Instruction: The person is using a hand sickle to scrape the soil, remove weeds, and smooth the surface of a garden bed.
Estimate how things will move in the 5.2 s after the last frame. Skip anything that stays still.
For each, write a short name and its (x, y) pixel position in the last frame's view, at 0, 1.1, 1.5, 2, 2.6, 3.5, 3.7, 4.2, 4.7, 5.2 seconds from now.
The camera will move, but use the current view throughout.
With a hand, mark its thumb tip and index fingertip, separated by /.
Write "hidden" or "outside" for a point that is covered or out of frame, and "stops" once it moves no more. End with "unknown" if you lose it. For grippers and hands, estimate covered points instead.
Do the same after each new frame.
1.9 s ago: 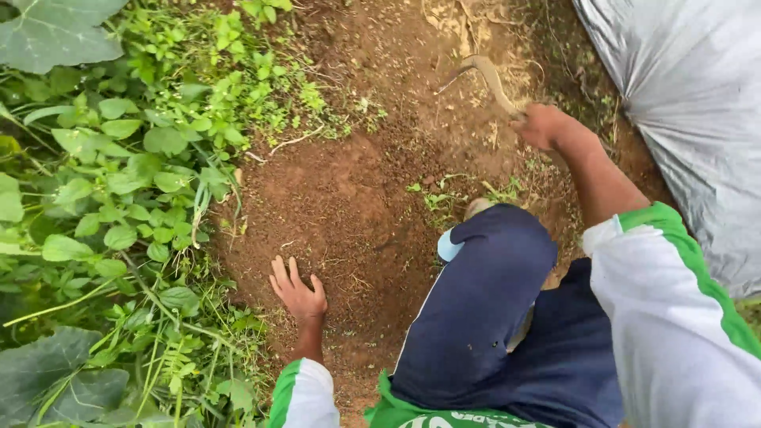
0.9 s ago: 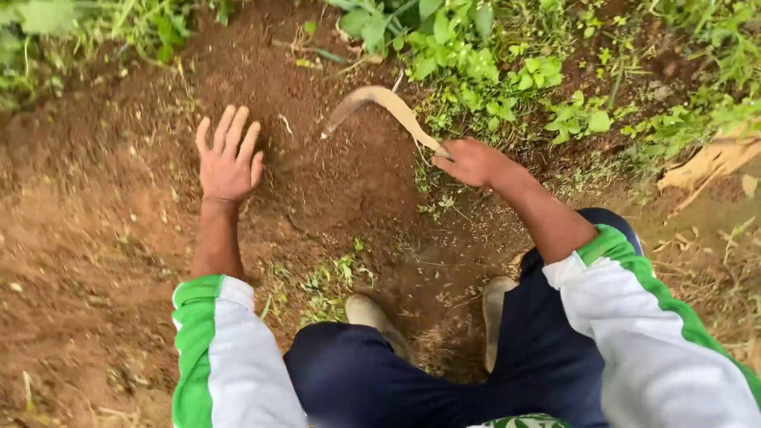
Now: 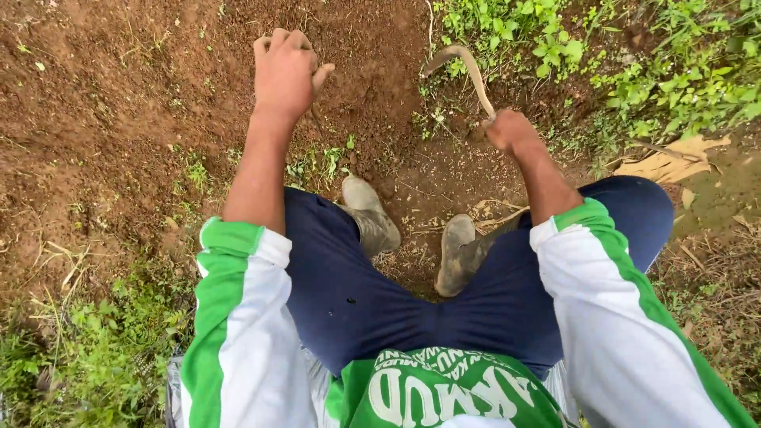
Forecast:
curved sickle with wooden handle: (478, 86) (481, 86) (474, 101) (475, 89) (487, 62) (475, 70) (474, 79) (478, 74) (491, 71) (495, 82)
thin whitish piece of string: (430, 26) (430, 26) (430, 26) (430, 26) (430, 26) (430, 26) (430, 26) (400, 37) (403, 68) (403, 68)
left hand: (337, 69)/(310, 82) (398, 77)/(400, 72) (408, 135)/(408, 121) (418, 134)/(423, 124) (379, 75)/(385, 35) (351, 43)/outside (377, 60)/outside (374, 59)/outside (353, 49)/outside (364, 54)/outside
right hand: (487, 125)/(490, 142) (469, 126)/(481, 117) (461, 138)/(467, 140) (458, 127)/(469, 122) (457, 107)/(474, 93) (456, 102)/(467, 92) (462, 110)/(464, 106) (457, 100)/(467, 92) (465, 92)/(470, 88) (472, 107)/(473, 110)

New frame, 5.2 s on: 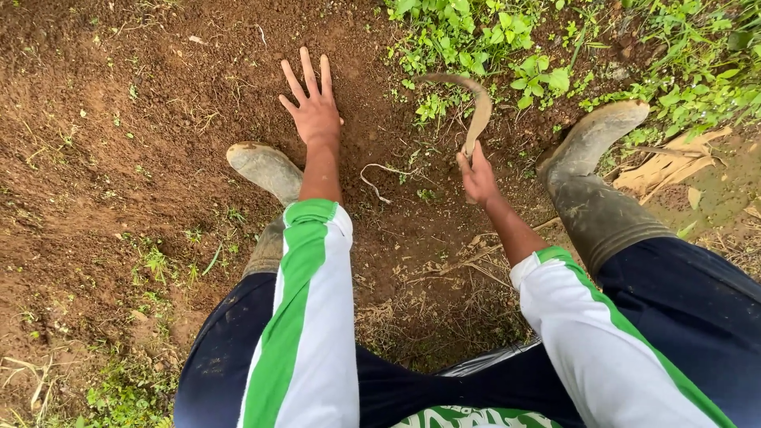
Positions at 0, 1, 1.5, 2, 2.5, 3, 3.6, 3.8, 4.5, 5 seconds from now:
curved sickle with wooden handle: (478, 121) (487, 134) (476, 136) (465, 155) (454, 139) (450, 142) (449, 158) (465, 136) (503, 124) (504, 125)
left hand: (322, 115)/(325, 54) (336, 117)/(326, 50) (340, 119)/(322, 54) (338, 117)/(321, 53) (305, 110)/(324, 51) (309, 111)/(324, 51) (298, 111)/(324, 52) (326, 117)/(324, 52) (310, 111)/(325, 52) (307, 110)/(325, 52)
right hand: (457, 153)/(458, 153) (468, 166)/(479, 150) (460, 170)/(466, 165) (450, 181)/(453, 183) (441, 176)/(446, 159) (438, 175)/(451, 156) (450, 189)/(452, 178) (454, 167)/(456, 156) (477, 153)/(479, 148) (476, 150)/(480, 141)

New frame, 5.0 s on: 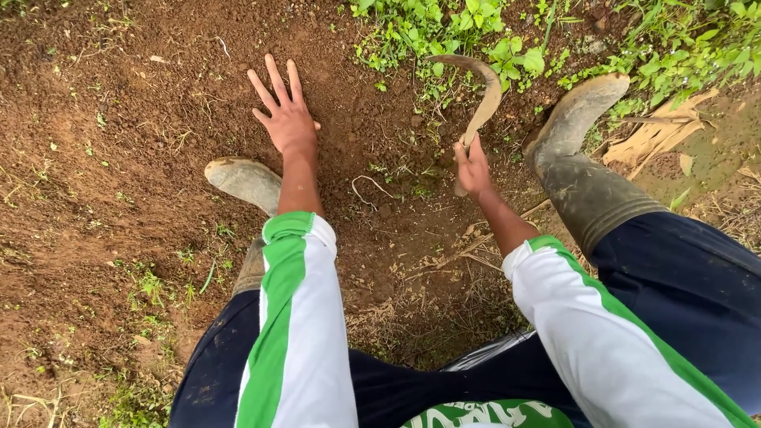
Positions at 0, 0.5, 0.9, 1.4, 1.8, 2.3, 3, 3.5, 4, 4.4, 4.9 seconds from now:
curved sickle with wooden handle: (483, 113) (467, 117) (440, 155) (448, 170) (437, 176) (426, 175) (424, 173) (442, 171) (436, 175) (420, 166) (422, 157)
left hand: (280, 120)/(290, 59) (270, 122)/(290, 59) (271, 121)/(291, 57) (310, 127)/(292, 58) (310, 127)/(292, 59) (311, 128)/(293, 59) (314, 129)/(292, 60) (301, 129)/(291, 61) (276, 124)/(292, 60) (298, 128)/(291, 60) (294, 127)/(291, 60)
right hand: (457, 142)/(461, 132) (448, 150)/(447, 150) (452, 181)/(453, 173) (469, 180)/(460, 174) (448, 173)/(468, 174) (457, 182)/(431, 169) (453, 182)/(435, 173) (477, 182)/(451, 169) (441, 192)/(464, 171) (437, 170)/(435, 177) (433, 162)/(436, 170)

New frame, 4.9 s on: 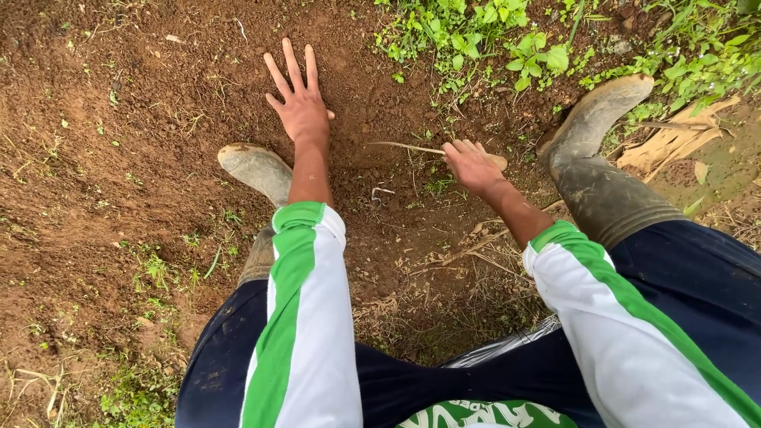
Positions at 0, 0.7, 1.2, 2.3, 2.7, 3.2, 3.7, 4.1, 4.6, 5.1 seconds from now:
curved sickle with wooden handle: (435, 151) (431, 180) (496, 120) (494, 116) (472, 142) (471, 159) (477, 171) (487, 185) (497, 153) (486, 146)
left hand: (307, 114)/(308, 45) (295, 114)/(307, 46) (282, 111)/(306, 45) (328, 115)/(308, 44) stops
right hand: (446, 157)/(448, 165) (445, 180)/(454, 185) (471, 148)/(472, 148) (467, 151)/(466, 147) (470, 173)/(470, 171) (476, 183)/(478, 173) (490, 192)/(492, 175) (507, 201)/(501, 186) (496, 186)/(501, 171) (494, 165)/(485, 163)

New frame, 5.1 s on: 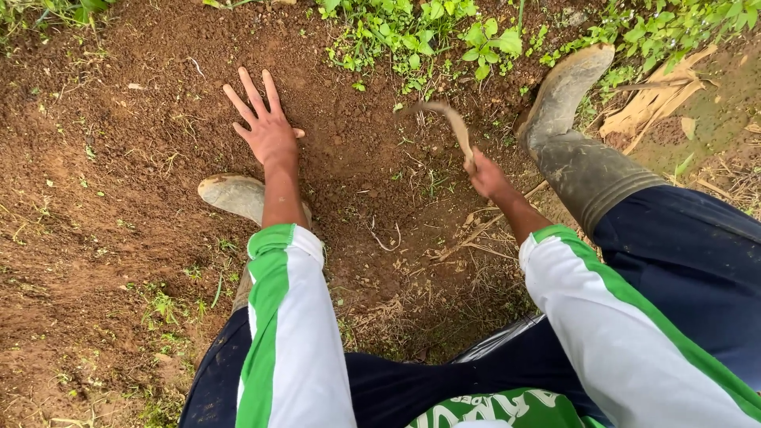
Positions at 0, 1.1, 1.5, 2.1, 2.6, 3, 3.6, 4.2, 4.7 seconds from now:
curved sickle with wooden handle: (461, 136) (474, 163) (480, 129) (483, 138) (489, 130) (479, 151) (459, 152) (450, 161) (462, 163)
left hand: (298, 134)/(265, 70) (295, 134)/(265, 69) (300, 133)/(263, 68) (300, 134)/(265, 70) (258, 135)/(265, 70) (250, 137)/(266, 70) (300, 134)/(264, 70) (293, 135)/(264, 69) (300, 136)/(262, 71)
right hand: (472, 153)/(463, 152) (488, 182)/(489, 170) (468, 151)/(470, 147) (477, 159)/(478, 155) (473, 153)/(486, 140) (485, 176)/(486, 179) (463, 163)/(466, 172) (458, 172)/(463, 178) (470, 179)/(473, 184)

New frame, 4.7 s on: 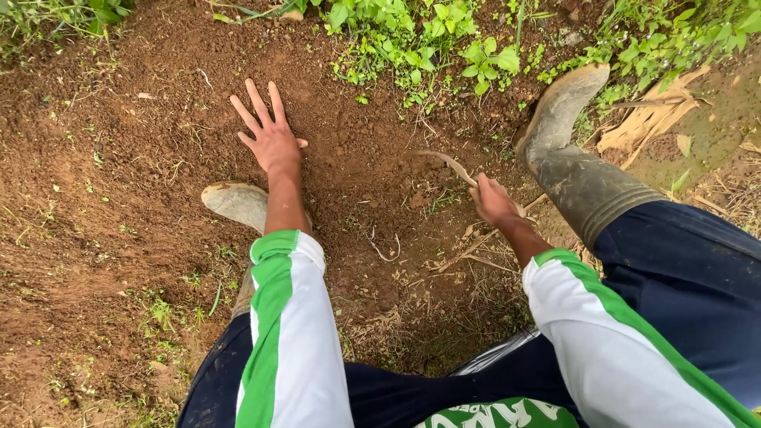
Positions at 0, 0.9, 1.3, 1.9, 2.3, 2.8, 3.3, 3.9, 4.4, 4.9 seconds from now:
curved sickle with wooden handle: (464, 174) (447, 118) (428, 115) (398, 100) (389, 107) (410, 111) (426, 70) (392, 88) (412, 83) (376, 124)
left hand: (305, 145)/(270, 81) (303, 142)/(271, 80) (304, 142)/(270, 81) (302, 145)/(281, 92) (320, 150)/(300, 104) (301, 180)/(297, 151) (293, 151)/(273, 92) (306, 148)/(266, 94) (309, 151)/(258, 98) (309, 150)/(257, 99)
right hand: (471, 190)/(474, 195) (413, 143)/(400, 156) (393, 135)/(386, 143) (381, 134)/(378, 141) (377, 146)/(376, 147) (399, 157)/(399, 148) (398, 126)/(405, 117) (380, 144)/(383, 134) (387, 137)/(389, 128) (368, 187)/(371, 174)

